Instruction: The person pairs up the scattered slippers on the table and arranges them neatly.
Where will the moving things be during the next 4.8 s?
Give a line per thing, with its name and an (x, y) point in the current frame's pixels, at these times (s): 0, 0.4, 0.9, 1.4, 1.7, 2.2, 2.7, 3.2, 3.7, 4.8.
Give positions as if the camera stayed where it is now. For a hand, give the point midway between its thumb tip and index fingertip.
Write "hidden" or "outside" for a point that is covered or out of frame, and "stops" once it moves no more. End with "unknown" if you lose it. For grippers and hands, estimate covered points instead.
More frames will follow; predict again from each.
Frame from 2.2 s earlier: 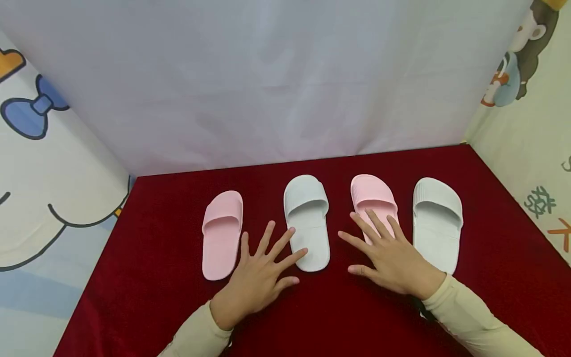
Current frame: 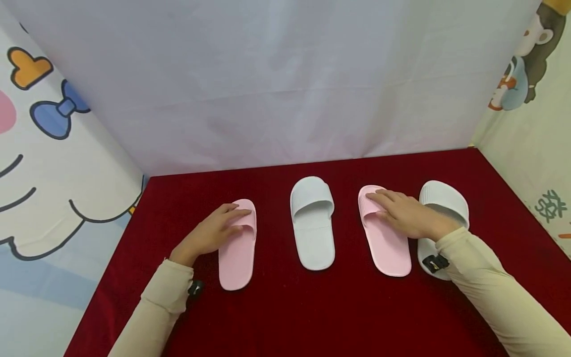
pink slipper: (237, 245) (242, 255) (246, 259) (248, 261) (257, 264) (265, 269) (272, 272) (283, 270) (288, 269) (266, 271)
pink slipper: (385, 231) (388, 242) (390, 248) (390, 250) (389, 252) (382, 256) (373, 259) (362, 260) (345, 262) (313, 265)
left hand: (244, 217) (248, 225) (248, 228) (250, 231) (258, 233) (266, 237) (273, 240) (284, 238) (289, 238) (269, 241)
right hand: (364, 203) (366, 212) (370, 218) (373, 221) (371, 222) (366, 225) (359, 227) (349, 228) (334, 231) (301, 235)

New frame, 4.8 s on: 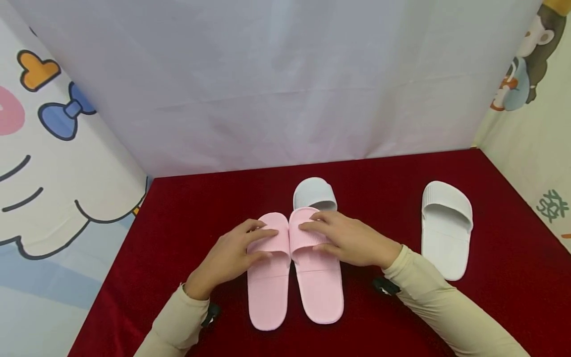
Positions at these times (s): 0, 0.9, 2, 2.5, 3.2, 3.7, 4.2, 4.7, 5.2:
pink slipper: (269, 271) (236, 271) (231, 245) (230, 236) stops
pink slipper: (317, 265) (280, 263) (272, 237) (271, 229) stops
left hand: (272, 241) (239, 242) (232, 222) (232, 214) (233, 211) (234, 210) (240, 213) (277, 212) (310, 205)
right hand: (304, 235) (268, 237) (261, 217) (260, 209) (260, 208) (260, 206) (296, 209) (353, 208) (405, 198)

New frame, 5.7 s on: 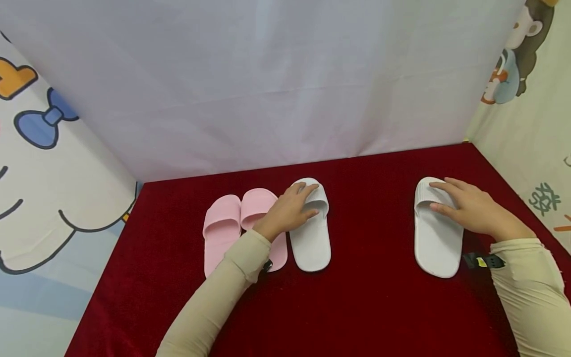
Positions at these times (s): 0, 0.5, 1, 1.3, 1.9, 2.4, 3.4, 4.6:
white slipper: (310, 224) (309, 225) (310, 244) (312, 259) (311, 266) (312, 269) (315, 272) (318, 276)
white slipper: (439, 227) (439, 228) (439, 234) (439, 239) (439, 252) (435, 254) (407, 262) (377, 274)
left hand: (313, 198) (311, 196) (312, 212) (312, 226) (312, 234) (312, 235) (314, 238) (318, 241)
right hand: (418, 196) (421, 197) (422, 201) (422, 208) (421, 221) (415, 221) (388, 228) (358, 237)

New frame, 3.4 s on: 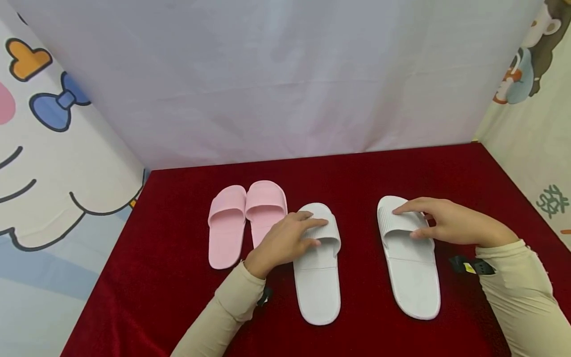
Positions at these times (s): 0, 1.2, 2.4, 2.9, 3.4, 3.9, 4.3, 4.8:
white slipper: (318, 264) (321, 268) (320, 267) (319, 264) (317, 252) (314, 240) (312, 231) (311, 222)
white slipper: (410, 258) (379, 268) (375, 266) (373, 263) (369, 252) (364, 238) (361, 230) (358, 221)
left hand: (318, 231) (322, 234) (321, 235) (320, 233) (318, 224) (315, 213) (314, 206) (312, 198)
right hand: (392, 224) (361, 232) (357, 234) (356, 231) (354, 223) (349, 213) (348, 205) (345, 197)

